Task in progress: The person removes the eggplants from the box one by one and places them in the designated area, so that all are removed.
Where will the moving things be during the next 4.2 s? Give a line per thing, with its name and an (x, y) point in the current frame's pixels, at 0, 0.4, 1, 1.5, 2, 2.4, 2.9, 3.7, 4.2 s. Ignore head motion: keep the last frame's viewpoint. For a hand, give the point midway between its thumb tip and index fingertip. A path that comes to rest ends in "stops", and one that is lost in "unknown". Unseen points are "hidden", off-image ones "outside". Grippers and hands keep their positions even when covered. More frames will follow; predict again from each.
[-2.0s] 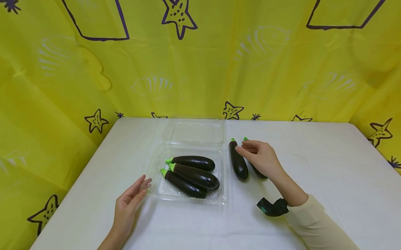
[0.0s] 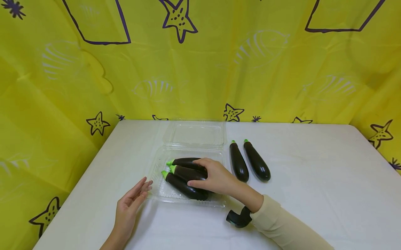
dark purple eggplant: (193, 175) (194, 176) (194, 176) (197, 170) (209, 159) (221, 155) (237, 150) (264, 149) (268, 153)
right hand: (193, 173) (193, 176) (192, 177) (196, 172) (210, 162) (222, 157) (238, 152) (265, 149) (269, 151)

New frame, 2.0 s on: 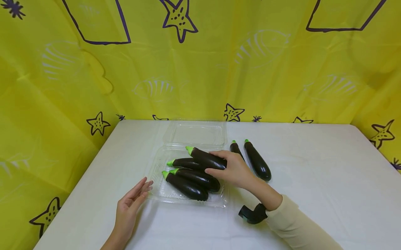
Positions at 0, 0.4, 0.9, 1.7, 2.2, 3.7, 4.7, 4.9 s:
dark purple eggplant: (209, 160) (221, 155) (238, 151) (265, 150) (268, 153) (264, 158) stops
right hand: (210, 162) (222, 157) (239, 152) (266, 149) (270, 151) (265, 155) (269, 147) (265, 145)

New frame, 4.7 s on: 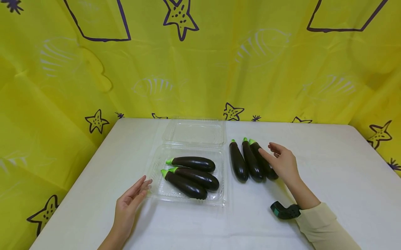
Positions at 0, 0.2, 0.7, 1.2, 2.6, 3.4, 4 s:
right hand: (268, 146) (264, 144) (244, 146) (222, 156) (188, 183) (187, 191) (188, 192)

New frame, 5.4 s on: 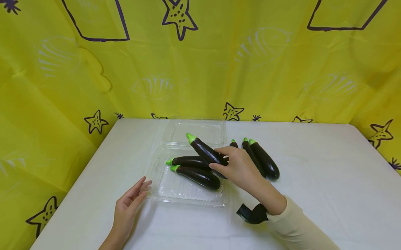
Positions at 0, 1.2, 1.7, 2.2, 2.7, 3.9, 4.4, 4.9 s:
dark purple eggplant: (208, 154) (263, 144) (274, 146) (278, 151) (278, 154) (278, 157) stops
right hand: (215, 159) (269, 147) (279, 147) (283, 150) (282, 154) (283, 157) (281, 151) (271, 147)

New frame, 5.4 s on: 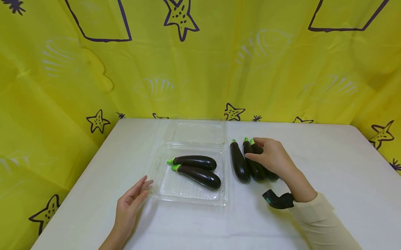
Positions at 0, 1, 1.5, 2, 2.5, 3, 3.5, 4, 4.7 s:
dark purple eggplant: (198, 176) (198, 176) (198, 176) (197, 175) (196, 175) (200, 157) (220, 145) (241, 141) (271, 140)
right hand: (252, 149) (213, 167) (204, 171) (203, 176) (202, 177) (210, 162) (229, 151) (251, 147) (279, 144)

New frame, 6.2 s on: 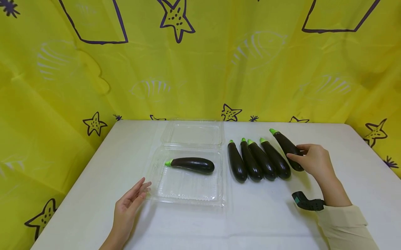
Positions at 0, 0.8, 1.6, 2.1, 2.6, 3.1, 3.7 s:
right hand: (295, 151) (297, 157) (296, 159) (297, 159) (297, 155) (290, 148) (271, 146)

